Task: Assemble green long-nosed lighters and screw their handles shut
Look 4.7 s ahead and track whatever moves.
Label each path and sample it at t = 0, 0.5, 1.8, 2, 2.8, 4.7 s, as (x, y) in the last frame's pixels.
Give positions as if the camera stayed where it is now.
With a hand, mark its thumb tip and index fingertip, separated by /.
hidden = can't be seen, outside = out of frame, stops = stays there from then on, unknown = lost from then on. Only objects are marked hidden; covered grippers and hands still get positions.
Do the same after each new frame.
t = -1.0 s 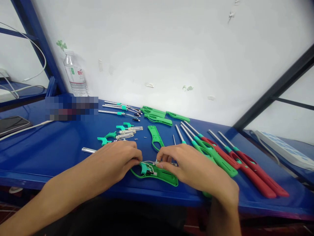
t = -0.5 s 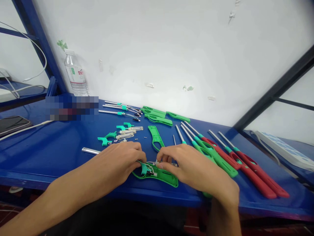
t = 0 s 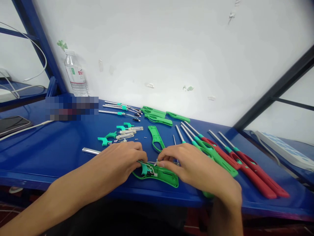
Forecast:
clear lighter fuel tank: (160, 164) (160, 164) (163, 168) stops
right hand: (157, 163)/(156, 167) (157, 161)/(155, 167) (162, 172)/(158, 172) (163, 174)/(159, 171) (162, 168)/(156, 171) (163, 170)/(161, 175)

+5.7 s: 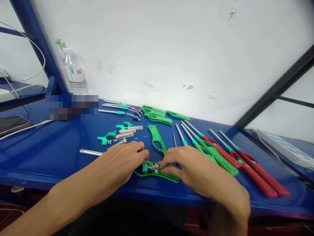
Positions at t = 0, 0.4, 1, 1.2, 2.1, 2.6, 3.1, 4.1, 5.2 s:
green long-nosed lighter body: (146, 170) (146, 170) (148, 171) (150, 170) (151, 171) (152, 173) (152, 173) (152, 172) (145, 171)
green handle cover half: (156, 138) (156, 138) (156, 138) (156, 138) (156, 138) (156, 138) (156, 138) (157, 138) (150, 146)
left hand: (130, 161)/(141, 166) (130, 159)/(141, 168) (142, 164)/(142, 172) (147, 169)/(146, 168) (146, 176)/(148, 172) (142, 174)/(154, 171) (140, 172)/(153, 170) (145, 175)/(152, 171) (146, 144)/(155, 140)
right hand: (162, 168)/(158, 173) (162, 168)/(157, 174) (162, 168)/(158, 173) (162, 168)/(158, 174) (164, 170)/(160, 176) (164, 172)/(160, 176) (163, 171)/(160, 175) (167, 155)/(161, 152) (163, 157)/(149, 149)

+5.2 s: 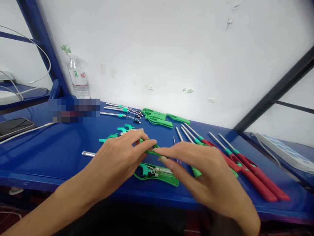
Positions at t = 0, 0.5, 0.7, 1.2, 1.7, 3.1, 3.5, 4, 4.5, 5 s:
green long-nosed lighter body: (146, 172) (146, 172) (146, 172) (146, 172) (145, 172) (146, 172) (146, 172) (158, 151) (160, 151) (161, 156)
green handle cover half: (151, 149) (148, 140) (158, 142) (155, 161) (153, 170) (152, 170) (152, 170) (166, 151) (169, 150) (172, 155)
left hand: (147, 147)/(156, 143) (155, 135)/(149, 135) unknown
right hand: (163, 160)/(150, 152) (150, 160)/(147, 132) (162, 157)/(157, 132) (161, 171)/(163, 163) (158, 182)/(160, 171) (154, 182)/(158, 173) (157, 183)/(159, 171) (166, 156)/(164, 159) (166, 154)/(167, 162) (167, 157)/(164, 161)

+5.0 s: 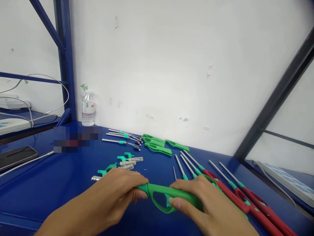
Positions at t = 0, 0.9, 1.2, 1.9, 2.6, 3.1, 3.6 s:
green long-nosed lighter body: (162, 194) (159, 184) (151, 195) (141, 196) (145, 203) stops
green handle cover half: (172, 193) (169, 188) (159, 198) (149, 200) (157, 206) stops
small red-handled screwdriver: (176, 177) (176, 177) (176, 177) (177, 188) (173, 178) stops
left hand: (137, 189)/(146, 192) (134, 180)/(146, 180) (146, 199)/(153, 198) (139, 210)/(147, 195) (137, 182)/(141, 184) (133, 172)/(138, 177) (131, 173)/(131, 182)
right hand: (167, 195)/(165, 199) (166, 202)/(160, 181) (159, 202)/(156, 208) (174, 183)/(172, 184) (170, 185)/(174, 189) (172, 186)/(174, 189) (172, 189)/(173, 191)

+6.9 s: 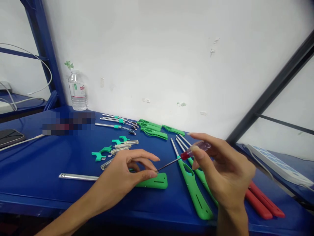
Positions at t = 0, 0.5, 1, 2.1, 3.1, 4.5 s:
green long-nosed lighter body: (139, 182) (139, 182) hidden (148, 181) stops
green handle cover half: (148, 184) (148, 184) hidden (154, 183) stops
small red-handled screwdriver: (184, 156) (185, 161) (184, 160) (180, 160) stops
right hand: (187, 147)/(188, 137) (183, 150)/(181, 146) (180, 152)/(178, 147) (179, 151)/(173, 151) (181, 152)/(173, 150) (178, 152)/(168, 144)

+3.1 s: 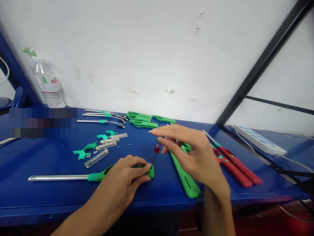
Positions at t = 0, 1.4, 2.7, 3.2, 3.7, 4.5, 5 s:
green long-nosed lighter body: (133, 170) (131, 172) (130, 173) stops
small red-handled screwdriver: (157, 149) (156, 148) (156, 149) (156, 155) (153, 156) (154, 153) (155, 159)
left hand: (148, 172)/(152, 174) (146, 173)/(152, 170) stops
right hand: (159, 139)/(148, 137) (156, 139)/(143, 131) (153, 139)/(146, 134) (147, 149)/(161, 153) (153, 142)/(147, 154) (156, 138)/(148, 148) (152, 147)/(151, 156)

